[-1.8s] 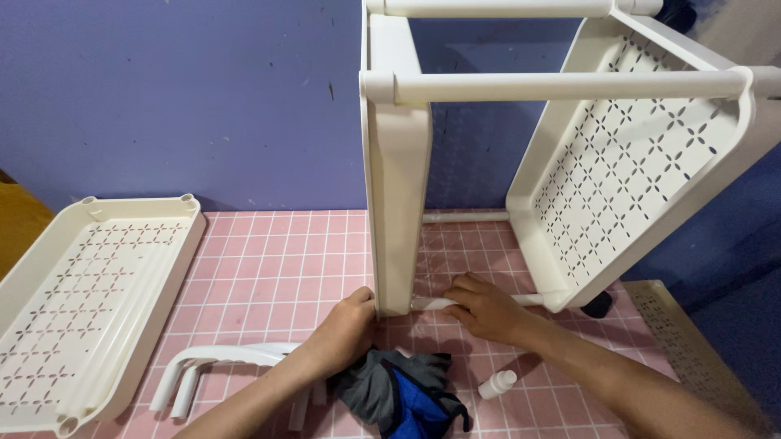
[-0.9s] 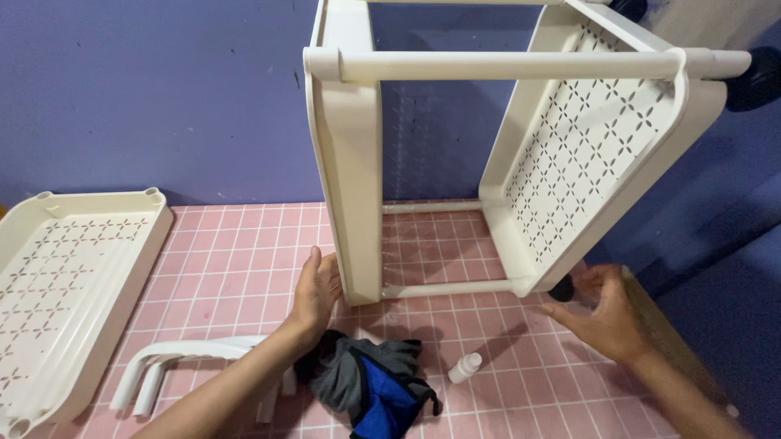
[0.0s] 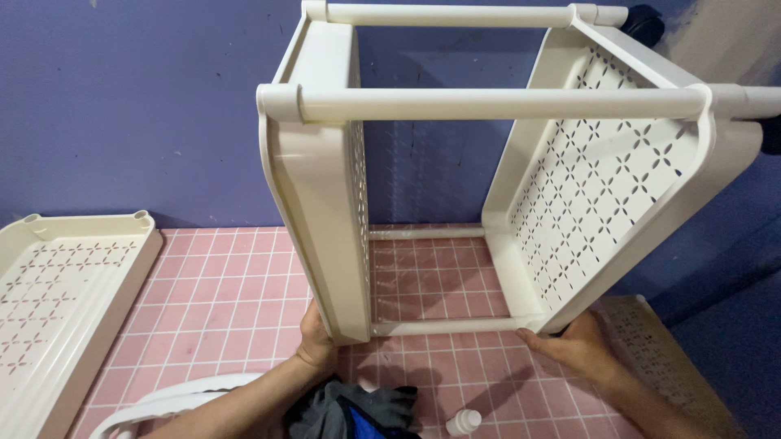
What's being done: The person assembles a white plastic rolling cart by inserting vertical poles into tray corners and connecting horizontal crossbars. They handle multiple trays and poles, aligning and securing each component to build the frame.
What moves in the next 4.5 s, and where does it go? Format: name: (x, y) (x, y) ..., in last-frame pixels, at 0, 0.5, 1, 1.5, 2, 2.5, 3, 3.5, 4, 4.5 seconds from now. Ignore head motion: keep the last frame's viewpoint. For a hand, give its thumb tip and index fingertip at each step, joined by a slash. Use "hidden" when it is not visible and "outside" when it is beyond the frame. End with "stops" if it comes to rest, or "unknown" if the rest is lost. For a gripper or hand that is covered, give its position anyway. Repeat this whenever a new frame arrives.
white wheeled cart frame: (494, 180) (493, 183) (491, 180) (493, 183) (493, 182) (501, 200) (501, 200) (502, 194) (496, 191) (493, 198)
left hand: (330, 293)/(358, 292) (332, 297)/(355, 296) (323, 221)/(351, 223) (350, 215)/(381, 221) (334, 208)/(369, 213) (190, 239)/(211, 148) (220, 258)/(180, 100) (293, 67)/(315, 9) (360, 90)/(369, 86) (351, 95)/(361, 86)
right hand: (521, 335)/(526, 318) (516, 335)/(525, 319) (539, 342)/(554, 286) (536, 334)/(536, 306) (532, 330)/(539, 302) (631, 331)/(770, 224) (661, 266)/outside (582, 141)/(611, 76) (574, 135)/(614, 123) (561, 136)/(596, 131)

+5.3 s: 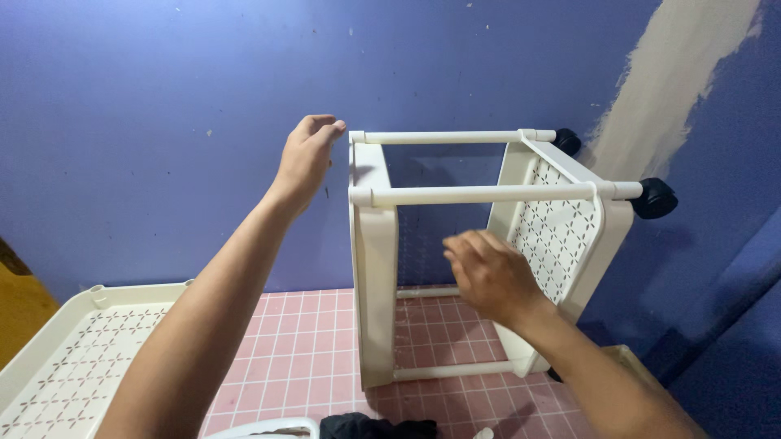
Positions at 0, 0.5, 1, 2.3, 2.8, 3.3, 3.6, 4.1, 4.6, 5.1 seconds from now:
white plastic pole: hidden hidden hidden hidden hidden hidden hidden (103, 410) (92, 377) (175, 278)
left hand: (339, 123)/(335, 118) (364, 129)/(359, 138) (370, 141)/(369, 133) (319, 235)/(327, 239) (323, 403)/(322, 366) (240, 402)/(242, 367) (120, 400)/(136, 386) (102, 417)/(92, 422) (73, 398)/(74, 387) (165, 293)/(162, 272)
right hand: (449, 254)/(452, 247) (424, 158)/(436, 131) (409, 143)/(430, 143) (462, 299)/(455, 267) (437, 403)/(429, 364) (295, 427)/(278, 388) (227, 423)/(211, 387) (212, 420)/(202, 383) (219, 418)/(205, 377) (305, 328)/(303, 301)

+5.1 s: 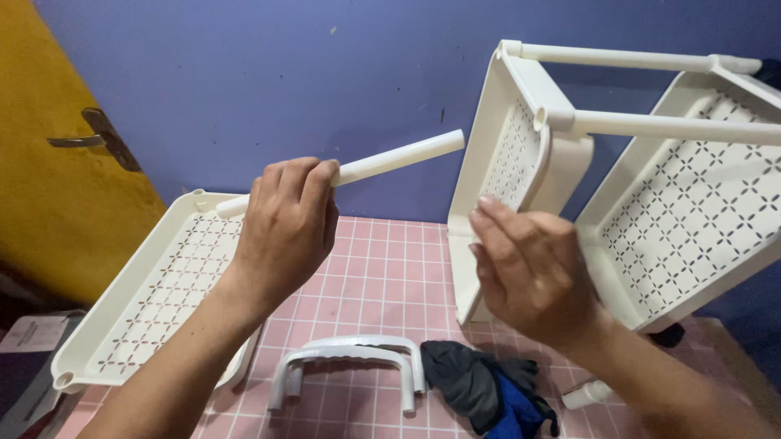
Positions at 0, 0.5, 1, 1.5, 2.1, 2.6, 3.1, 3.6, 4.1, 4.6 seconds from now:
white wheeled cart frame: (610, 193) (620, 199) (607, 202) (609, 205) (608, 206) (608, 205) (608, 204) (588, 190) stops
white plastic pole: (342, 174) (406, 129) (403, 120) (407, 114) (399, 112) stops
left hand: (329, 188)/(332, 166) (377, 144)/(396, 116) (415, 136)/(414, 99) (444, 87)/(403, 114) (418, 82)/(407, 117) (412, 91)/(400, 131) (420, 89)/(402, 124) (424, 137)/(424, 94) (270, 238)/(259, 242) (229, 289)/(217, 295)
right hand: (469, 244)/(476, 215) (580, 146)/(594, 91) (556, 145)/(564, 98) (562, 147)/(558, 102) (563, 147)/(555, 105) (569, 143)/(556, 103) (565, 145)/(564, 99) (566, 185)/(580, 112) (352, 283)/(338, 242) (314, 308)/(304, 271)

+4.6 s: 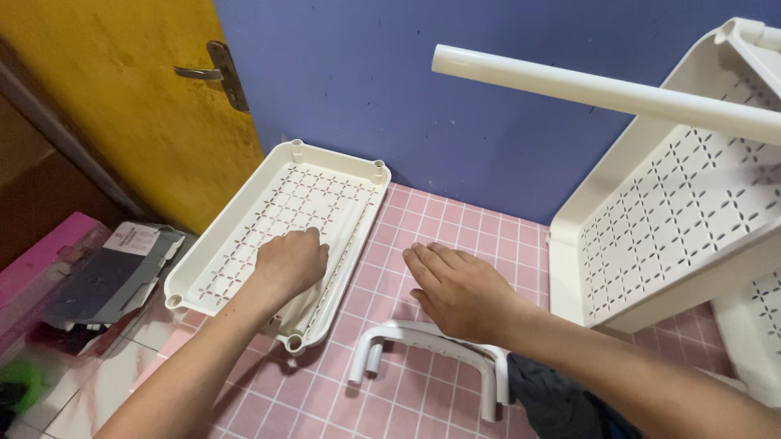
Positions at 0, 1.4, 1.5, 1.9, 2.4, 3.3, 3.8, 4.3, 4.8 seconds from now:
white wheeled cart frame: (702, 219) (760, 241) (758, 240) (750, 240) (760, 243) outside outside outside outside
white plastic pole: (320, 262) (465, 296) (465, 297) (466, 300) (467, 304) (467, 305) stops
left hand: (322, 249)/(309, 252) (474, 308)/(480, 301) (472, 311)/(480, 302) (478, 316)/(480, 300) (469, 322)/(481, 302) (492, 326)/(486, 307) (508, 332)/(505, 313) (521, 332)/(508, 318) (519, 332)/(513, 318)
right hand: (416, 295)/(411, 254) (655, 372)/(639, 352) (642, 367)/(627, 340) (604, 362)/(596, 347) (597, 353)/(588, 343) (619, 385)/(653, 333) (564, 344)/(590, 331) (556, 351)/(595, 328) (555, 352)/(587, 330)

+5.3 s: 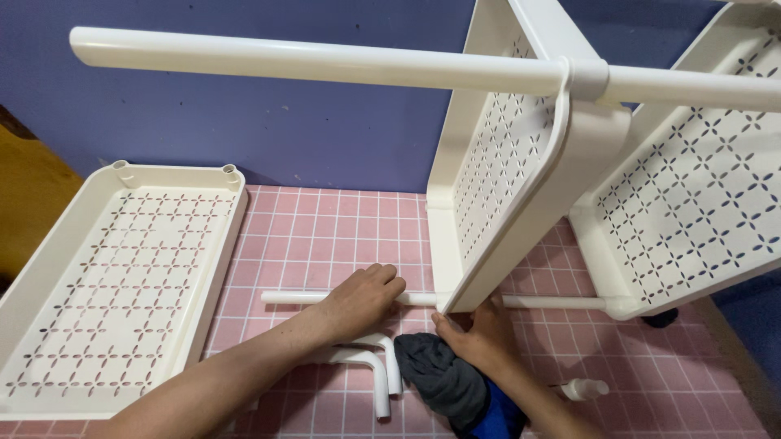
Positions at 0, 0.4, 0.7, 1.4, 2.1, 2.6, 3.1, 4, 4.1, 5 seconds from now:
white wheeled cart frame: (592, 171) (601, 169) (523, 166) (523, 166) (523, 166) (523, 166) (523, 166) (523, 166) (523, 166) (596, 172)
white plastic pole: hidden hidden hidden hidden (161, 305) (177, 252) (321, 220) (353, 207) stops
left hand: (397, 308)/(394, 295) (400, 317)/(395, 289) (390, 323)/(387, 282) (134, 333)/(127, 308) (167, 317)/(154, 322) (155, 283)/(149, 271) (292, 237)/(296, 224) (335, 215)/(338, 199) (334, 218)/(340, 199) (366, 219)/(373, 202)
right hand: (434, 319)/(464, 288) (436, 320)/(468, 287) (452, 315)/(519, 283) (274, 331)/(267, 279) (231, 325)/(230, 283) (270, 321)/(269, 276) (356, 337)/(357, 294) (412, 328)/(403, 299) (412, 328)/(401, 298) (378, 258)/(413, 228)

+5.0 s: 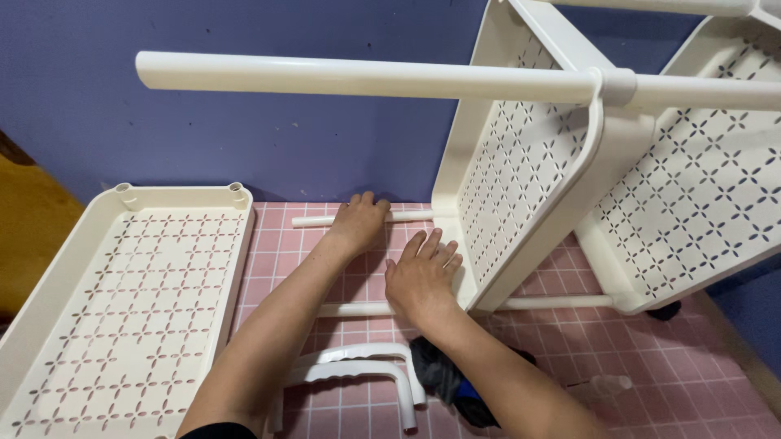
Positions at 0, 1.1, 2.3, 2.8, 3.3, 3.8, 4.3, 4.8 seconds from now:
white wheeled cart frame: (600, 171) (603, 177) (563, 163) stops
white plastic pole: hidden hidden hidden hidden hidden (195, 333) (189, 328) (183, 275)
left hand: (377, 226)/(382, 210) (411, 220)/(407, 208) (348, 245)/(344, 213) (290, 337)/(278, 303) (194, 354)/(188, 333) (182, 376)/(180, 378) (174, 371)/(164, 376) (164, 327)/(145, 317)
right hand: (394, 263)/(425, 233) (393, 272)/(429, 252) (380, 275)/(398, 235) (408, 344)/(415, 297) (345, 367)/(341, 320) (298, 357)/(292, 317) (288, 355)/(285, 317) (331, 343)/(326, 302)

